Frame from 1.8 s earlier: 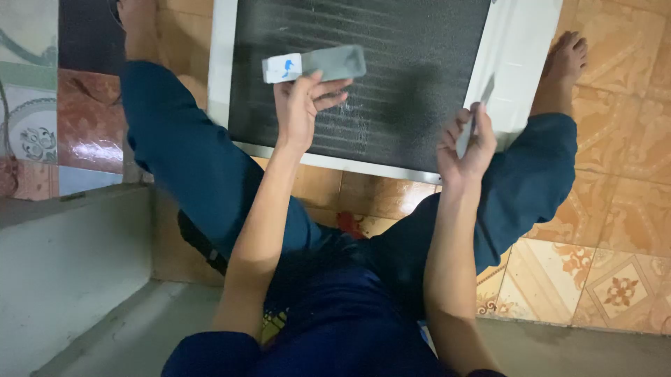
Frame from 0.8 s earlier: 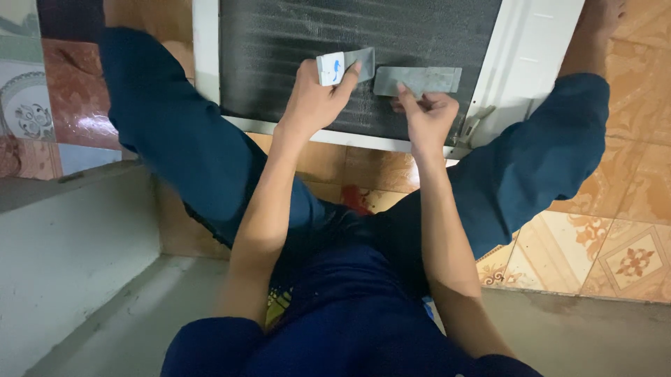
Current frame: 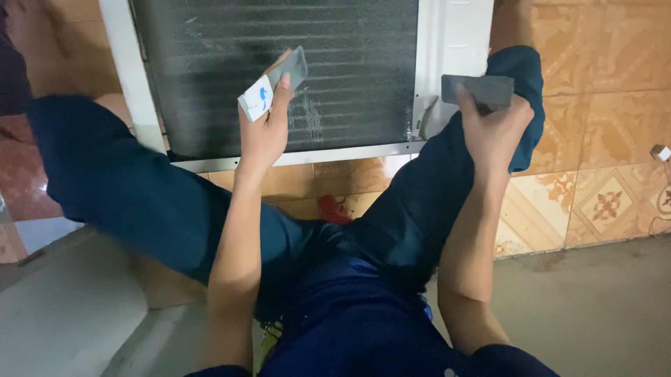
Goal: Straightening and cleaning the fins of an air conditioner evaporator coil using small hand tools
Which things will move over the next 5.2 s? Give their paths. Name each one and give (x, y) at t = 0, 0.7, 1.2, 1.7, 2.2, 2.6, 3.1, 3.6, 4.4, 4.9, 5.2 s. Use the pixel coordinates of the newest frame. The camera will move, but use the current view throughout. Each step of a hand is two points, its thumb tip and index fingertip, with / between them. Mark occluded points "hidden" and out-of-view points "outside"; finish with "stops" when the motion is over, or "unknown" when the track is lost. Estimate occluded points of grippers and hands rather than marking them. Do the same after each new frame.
metal blade with white and blue label: (273, 84) (281, 89) (279, 91) (276, 92) (257, 85) (187, 72) (178, 65) (282, 98) (287, 96) stops
plain grey metal blade: (477, 90) (447, 99) (453, 91) (443, 91) (451, 93) (451, 89) (446, 90) (452, 82) (424, 95) (437, 93) (426, 103)
left hand: (288, 83)/(291, 56) (294, 87)/(298, 62) (292, 88)/(296, 62) (291, 89)/(296, 62) (267, 84)/(269, 59) (197, 72)/(192, 50) (193, 65)/(184, 38) (293, 96)/(297, 82) (297, 93)/(300, 72) stops
right hand: (462, 91)/(479, 95) (439, 100)/(459, 130) (444, 83)/(448, 122) (435, 86)/(443, 122) (436, 92)/(446, 119) (431, 90)/(448, 89) (427, 91)/(442, 89) (427, 89)/(441, 78) (408, 90)/(409, 106) (416, 89)/(414, 97) (400, 102)/(400, 104)

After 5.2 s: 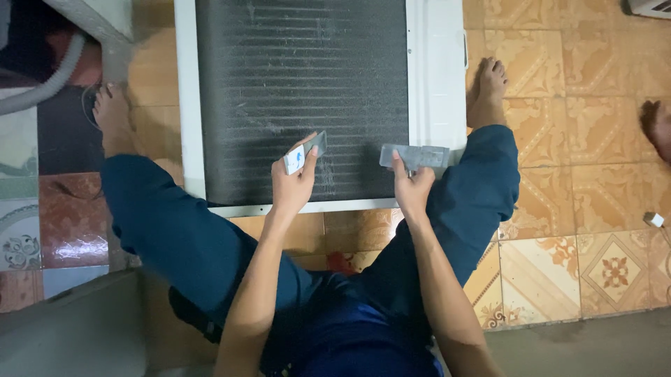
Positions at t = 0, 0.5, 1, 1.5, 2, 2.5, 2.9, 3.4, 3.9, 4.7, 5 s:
metal blade with white and blue label: (305, 153) (304, 152) (303, 152) (301, 151) (298, 149) (292, 145) (303, 151) (306, 152) stops
plain grey metal blade: (414, 157) (413, 157) (427, 151) (436, 143) (453, 140) (405, 143) (378, 148) (367, 151) (364, 152) (358, 156) (357, 155)
left hand: (312, 150)/(317, 135) (312, 151)/(315, 136) (310, 151)/(314, 136) (307, 148)/(311, 132) (306, 147)/(308, 131) (301, 144)/(302, 129) (313, 146)/(308, 152) stops
right hand: (393, 157)/(393, 159) (397, 155)/(393, 169) (409, 147)/(409, 148) (423, 135)/(417, 143) (438, 127)/(432, 136) (391, 138)/(401, 155) (363, 153)/(363, 157) (342, 153)/(353, 180) (347, 157)/(352, 177) (337, 160)/(345, 182) (337, 159)/(344, 181)

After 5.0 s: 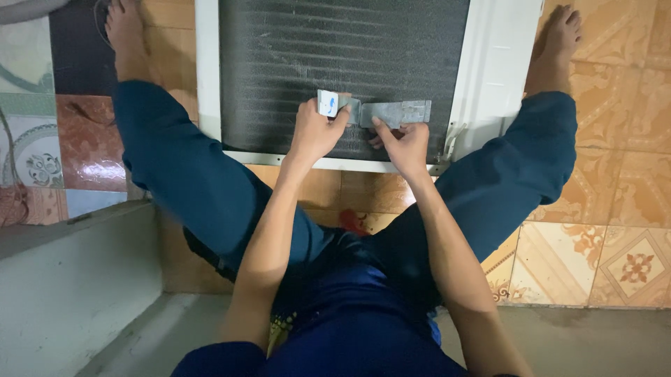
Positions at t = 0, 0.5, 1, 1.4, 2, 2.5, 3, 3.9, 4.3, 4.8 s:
left hand: (349, 105)/(341, 109) (355, 109)/(343, 113) (355, 109)/(342, 113) (354, 107)/(343, 112) (351, 109)/(344, 120) (354, 109)/(346, 123) (356, 111)/(345, 124) (353, 106)/(344, 117) stops

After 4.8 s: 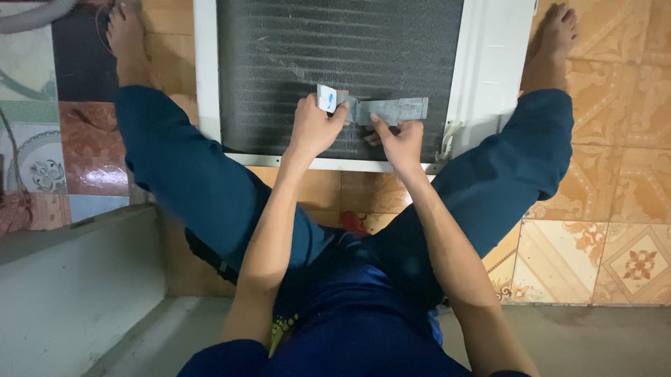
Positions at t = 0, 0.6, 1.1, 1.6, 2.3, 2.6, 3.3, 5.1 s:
metal blade with white and blue label: (337, 104) (341, 102) (341, 103) (343, 109) (345, 116) (343, 120) (329, 106) (143, 90)
plain grey metal blade: (392, 111) (393, 110) (391, 111) (391, 111) (389, 121) (389, 121) (405, 110) (612, 79)
left hand: (353, 105)/(342, 114) (351, 103)/(340, 112) (352, 104)/(338, 110) (350, 110)/(340, 118) (354, 121)/(343, 129) (353, 126)/(341, 136) (343, 113)/(339, 93) (108, 89)/(110, 77)
right hand: (374, 115)/(377, 131) (371, 113)/(374, 132) (372, 113)/(371, 130) (374, 118)/(381, 144) (367, 126)/(385, 155) (369, 132)/(386, 156) (380, 117)/(385, 136) (616, 60)/(607, 67)

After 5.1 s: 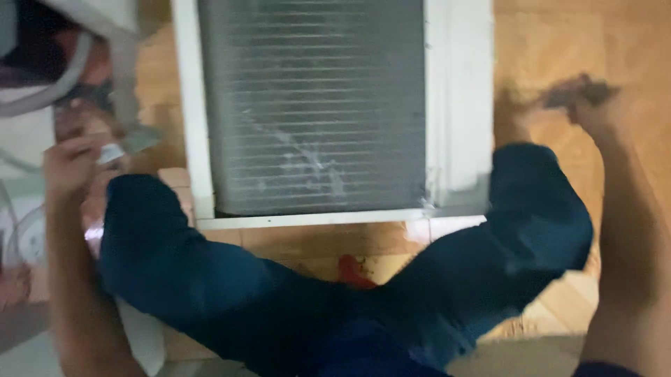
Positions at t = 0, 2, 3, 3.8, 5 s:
metal blade with white and blue label: (126, 147) hidden hidden (238, 30) (325, 80)
plain grey metal blade: (579, 96) hidden hidden outside (401, 86)
left hand: (91, 150)/(93, 139) (89, 147)/(84, 149) (112, 210)/(118, 222) (246, 88)/(227, 38) (314, 90)/(318, 90)
right hand: (579, 79)/(573, 85) (604, 55)/(602, 58) (581, 111)/(566, 106) (555, 47)/(566, 20) (393, 98)/(434, 113)

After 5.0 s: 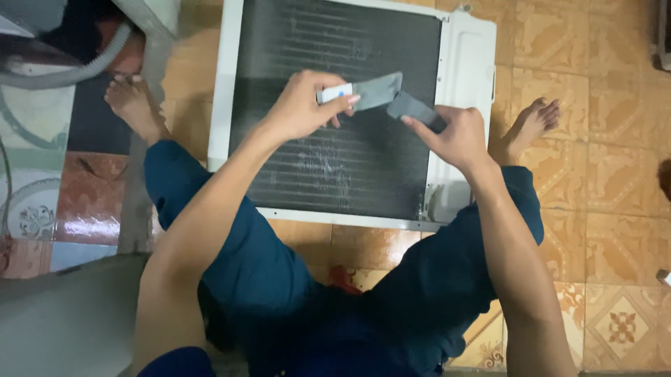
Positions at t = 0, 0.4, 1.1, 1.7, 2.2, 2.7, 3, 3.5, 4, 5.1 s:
metal blade with white and blue label: (360, 93) (339, 76) (282, 63) (219, 72) (207, 61) (214, 81) (215, 79) (263, 59) (319, 72) (333, 79)
plain grey metal blade: (416, 111) (436, 86) (480, 86) (471, 96) (473, 93) (470, 93) (471, 91) (463, 77) (441, 89) (394, 86)
left hand: (350, 100)/(352, 101) (330, 86)/(324, 83) (283, 75)/(273, 65) (220, 72)/(210, 53) (211, 65)/(206, 43) (224, 88)/(214, 80) (219, 90)/(215, 87) (278, 62)/(285, 43) (338, 78)/(326, 68) (350, 86)/(350, 76)
right hand: (409, 120)/(442, 136) (433, 102)/(450, 95) (478, 86)/(493, 94) (460, 102)/(468, 106) (456, 108)/(460, 118) (454, 109)/(460, 113) (453, 108)/(460, 114) (438, 84)/(442, 82) (415, 92)/(417, 89) (377, 91)/(375, 95)

